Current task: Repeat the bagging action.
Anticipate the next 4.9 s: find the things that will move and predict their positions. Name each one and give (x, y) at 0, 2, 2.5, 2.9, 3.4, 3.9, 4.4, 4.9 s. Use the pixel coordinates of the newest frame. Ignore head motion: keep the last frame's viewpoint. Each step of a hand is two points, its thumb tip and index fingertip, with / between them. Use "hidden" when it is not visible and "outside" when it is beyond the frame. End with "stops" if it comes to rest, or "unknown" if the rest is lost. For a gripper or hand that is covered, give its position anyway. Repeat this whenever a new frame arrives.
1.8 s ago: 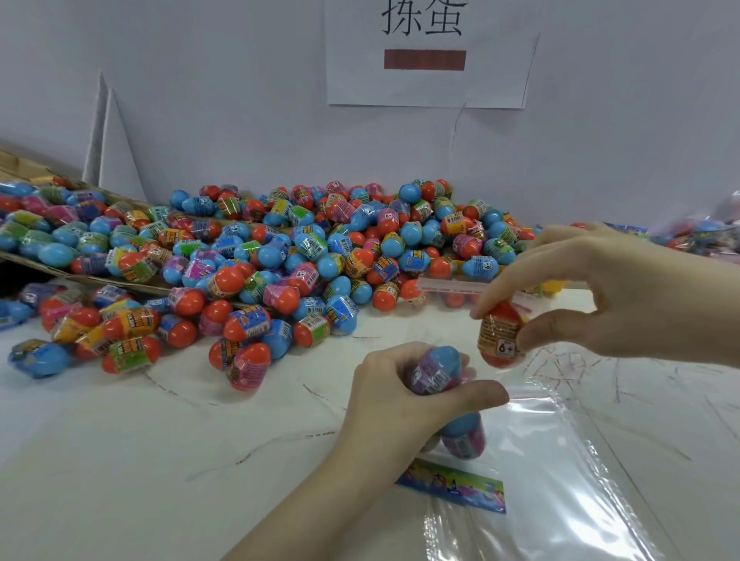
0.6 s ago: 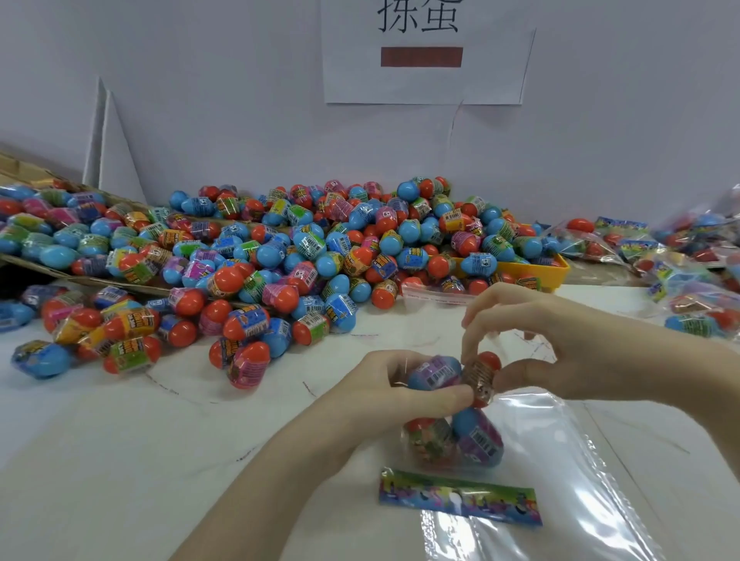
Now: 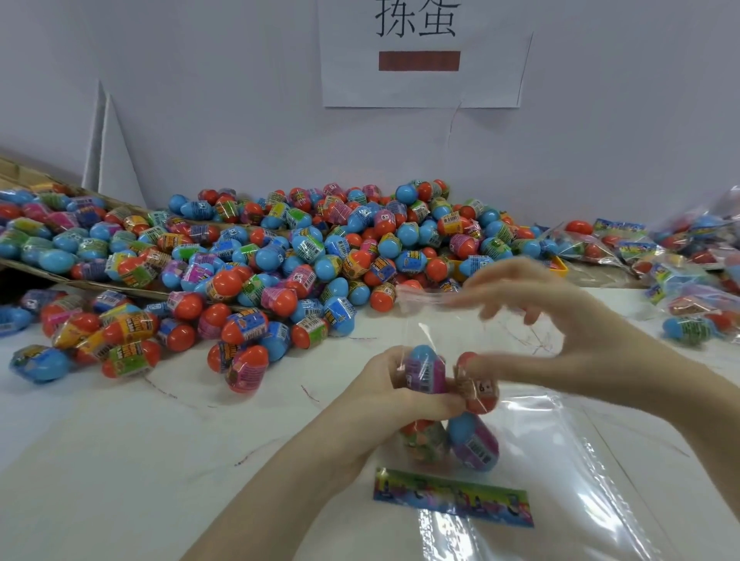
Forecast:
clear bag of toy eggs with colorful header: (453, 419) hidden (467, 430) (449, 426) (446, 426) (442, 436) (432, 414) (434, 426)
red egg with brown label: (476, 383) hidden (481, 381) (465, 386) (463, 388) (468, 401) (454, 376) (455, 385)

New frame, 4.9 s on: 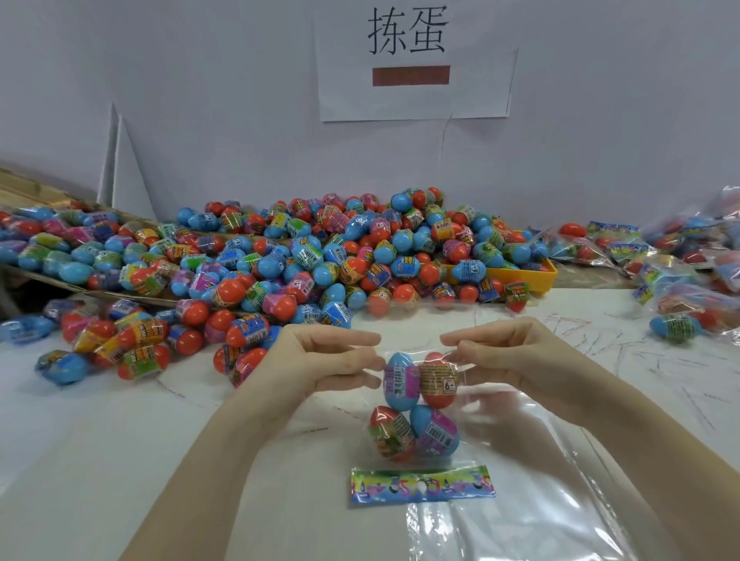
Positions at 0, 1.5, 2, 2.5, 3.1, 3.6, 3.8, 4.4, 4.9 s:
clear bag of toy eggs with colorful header: (419, 419) (418, 425) (405, 422) (399, 425) (410, 415) (459, 392) (670, 193) hidden hidden
red egg with brown label: (438, 381) (439, 387) (429, 385) (424, 390) (430, 371) (478, 351) hidden hidden hidden
clear plastic bag with colorful header: hidden hidden hidden hidden hidden hidden (518, 476) (523, 490) (516, 476)
left hand: (378, 359)/(391, 339) (374, 370)/(382, 351) (357, 383)/(371, 365) (365, 388)/(374, 365) (374, 388)/(379, 336) (370, 334)/(393, 365) (354, 307)/(364, 324) (309, 336)/(262, 310) (109, 352)/(29, 374)
right hand: (464, 360)/(437, 345) (466, 364)/(456, 361) (455, 374)/(447, 378) (459, 385)/(444, 385) (424, 409)/(403, 374) (475, 342)/(466, 345) (586, 235)/(569, 248) (459, 448)/(433, 399) (450, 405)/(449, 398)

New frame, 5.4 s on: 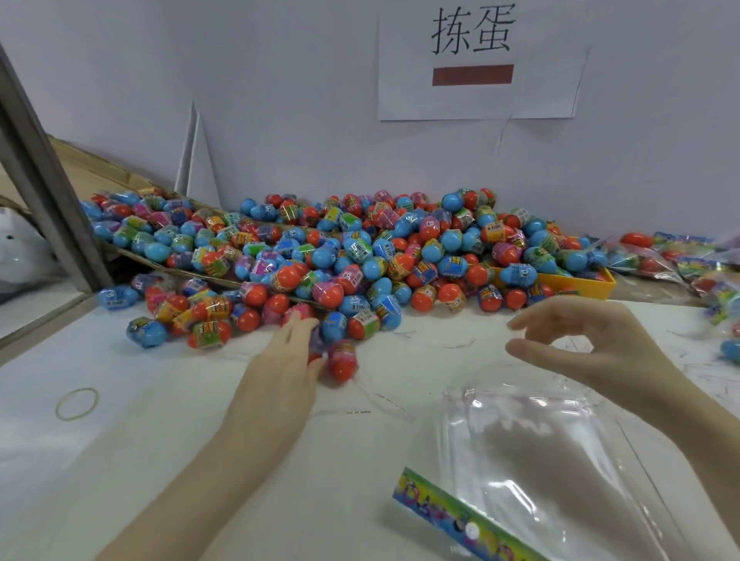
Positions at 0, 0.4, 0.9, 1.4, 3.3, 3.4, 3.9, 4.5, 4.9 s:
clear plastic bag with colorful header: (509, 445) (485, 398) (495, 363) (475, 342) (472, 364) (474, 364) (481, 383) (488, 377) (498, 417)
red egg with pink label: (342, 361) (342, 361) (342, 361) (342, 361) (578, 234) (605, 224) (505, 300) (485, 330) (478, 341)
left hand: (323, 346)/(316, 306) (416, 303)/(413, 301) (485, 311)/(488, 313) (486, 304)/(451, 319) (500, 330)/(490, 322) (504, 333)/(488, 321) (523, 355)/(509, 330) (527, 348)/(513, 313) (518, 364)/(520, 353)
right hand: (504, 352)/(503, 329) (525, 324)/(508, 295) (546, 316)/(505, 280) (530, 312)/(517, 287) (555, 218)/(553, 212) (593, 213)/(585, 213) (492, 310)/(491, 266) (480, 330)/(471, 313) (470, 359)/(453, 298)

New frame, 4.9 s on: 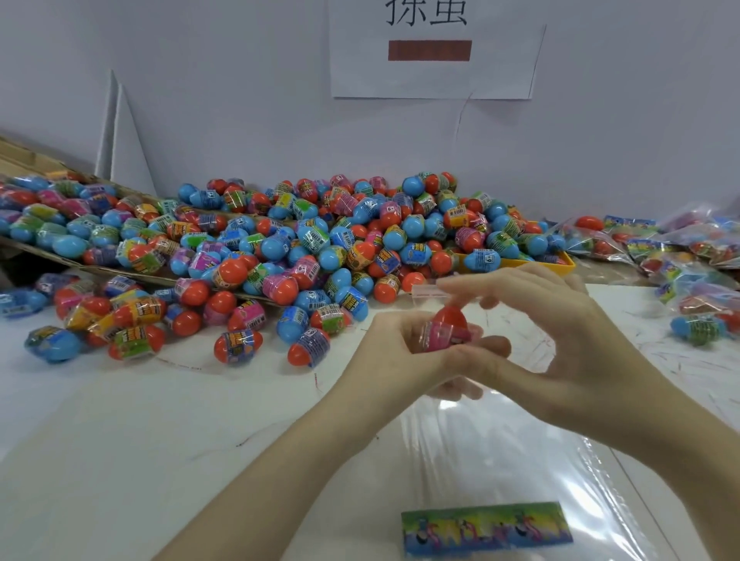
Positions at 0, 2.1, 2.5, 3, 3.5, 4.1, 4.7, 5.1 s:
clear plastic bag with colorful header: (474, 422) (440, 322) (452, 341) (465, 348) (452, 359) (457, 383) (457, 372) (457, 367)
red egg with pink label: (445, 332) (418, 345) (430, 350) (434, 359) (435, 380) (434, 393) stops
red egg with dark blue label: (309, 348) (513, 187) (495, 262) (506, 261) (491, 294) (491, 320) (519, 261) (517, 257)
left hand: (491, 358)/(493, 345) (454, 313)/(452, 292) (482, 354)/(479, 309) (491, 381)/(490, 313) (488, 351)/(487, 311) (478, 330)/(496, 333) (488, 346)/(492, 315) (489, 347)/(490, 311)
right hand: (442, 359)/(419, 288) (512, 181)/(524, 166) (450, 303)/(478, 230) (471, 289)/(476, 223) (478, 308)/(472, 271) (489, 356)/(461, 327) (483, 298)/(512, 252) (504, 295)/(520, 242)

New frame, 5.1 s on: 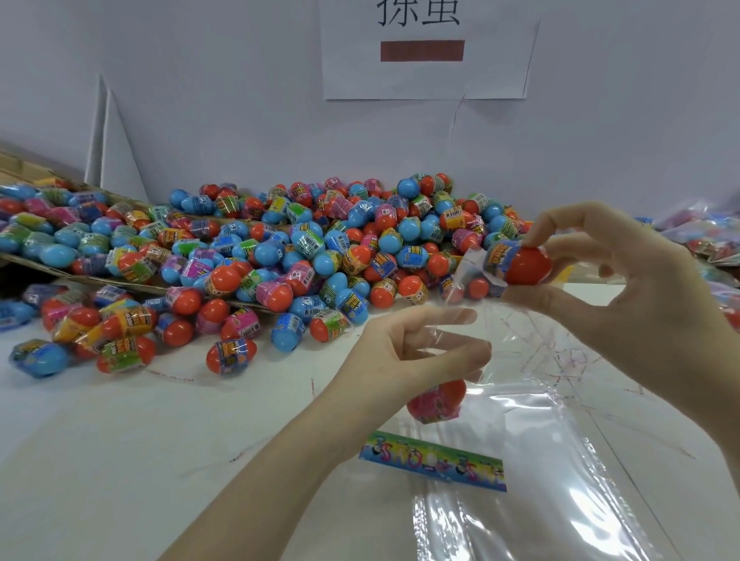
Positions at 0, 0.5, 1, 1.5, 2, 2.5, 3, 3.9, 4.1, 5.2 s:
clear plastic bag with colorful header: (457, 376) (454, 375) (455, 383) (461, 387) (451, 383) (464, 388) (459, 342) (453, 361) (457, 374) (447, 364)
red egg with pink label: (436, 398) (437, 397) (440, 407) (438, 407) (427, 398) (439, 390) (425, 356) (421, 364) (426, 369) (426, 366)
red egg with dark blue label: (517, 263) (488, 298) (472, 331) (489, 352) (465, 368) (481, 375) (475, 351) (464, 364) (469, 373) (460, 374)
red egg with orange label: (413, 288) (413, 288) (413, 288) (413, 288) (413, 288) (413, 288) (413, 288) (413, 288) (413, 288) (441, 293)
left hand: (490, 355)/(489, 316) (486, 352)/(489, 319) (499, 366)/(507, 330) (479, 343)/(484, 320) (451, 316)/(458, 309) (467, 423)/(465, 348) (467, 402)/(457, 335) (457, 413)/(467, 343) (463, 417)/(481, 351) (475, 386)/(467, 341)
right hand: (504, 302)/(519, 246) (493, 326)/(460, 273) (499, 333)/(449, 324) (464, 331)/(462, 347) (471, 395)/(449, 349) (488, 384)/(476, 358) (487, 407)/(457, 347) (445, 226)/(446, 222) (402, 300)/(411, 285) (426, 314)/(424, 276)

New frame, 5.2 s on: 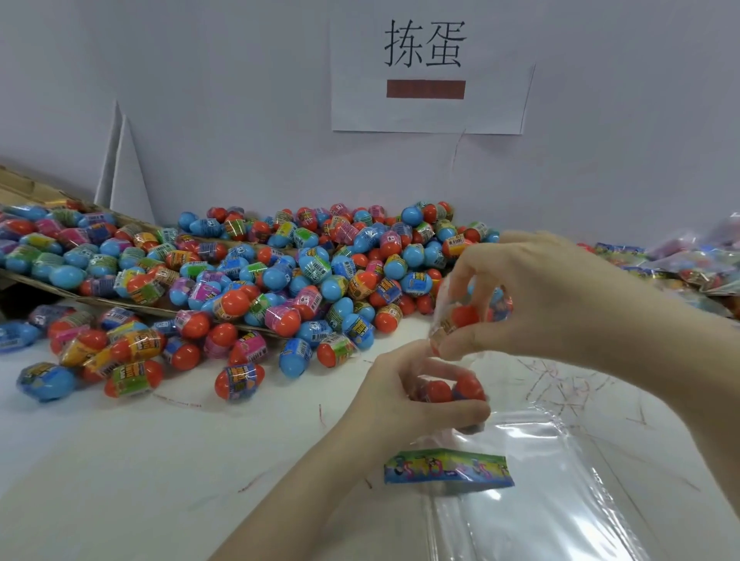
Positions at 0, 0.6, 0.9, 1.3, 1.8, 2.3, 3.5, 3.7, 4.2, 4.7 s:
clear plastic bag with colorful header: (457, 393) (455, 398) (450, 394) (450, 396) (439, 389) (441, 394) (447, 400) (449, 406) (462, 416) (465, 413)
red egg with pink label: (435, 394) (430, 434) (426, 429) (425, 433) (416, 420) (418, 428) (425, 425) (426, 426) (434, 427) (436, 425)
red egg with dark blue label: (468, 403) (468, 416) (463, 413) (463, 417) (456, 412) (455, 419) (464, 421) (465, 424) (481, 437) (479, 434)
red egg with orange label: (456, 326) (429, 370) (423, 366) (431, 366) (430, 364) (421, 370) (430, 364) (429, 365) (445, 366) (441, 361)
blue egg with blue label: (481, 291) (481, 291) (481, 291) (495, 293) (509, 294) (478, 271) (473, 308) (476, 319) (491, 338) (493, 351)
left hand: (483, 415)/(475, 370) (482, 403)/(465, 363) (475, 398)/(467, 359) (480, 408)/(468, 365) (467, 387)/(460, 360) (475, 392)/(453, 359) (479, 386)/(461, 355) (478, 389)/(463, 353) (472, 401)/(484, 377) (471, 388)/(472, 368)
right hand: (440, 345)/(435, 307) (419, 325)/(423, 356) (458, 233)/(454, 239) (477, 317)/(472, 279) (493, 284)/(503, 254) (448, 332)/(445, 237) (452, 336)/(417, 313) (458, 355)/(419, 325) (479, 388)/(456, 326) (490, 406)/(458, 352)

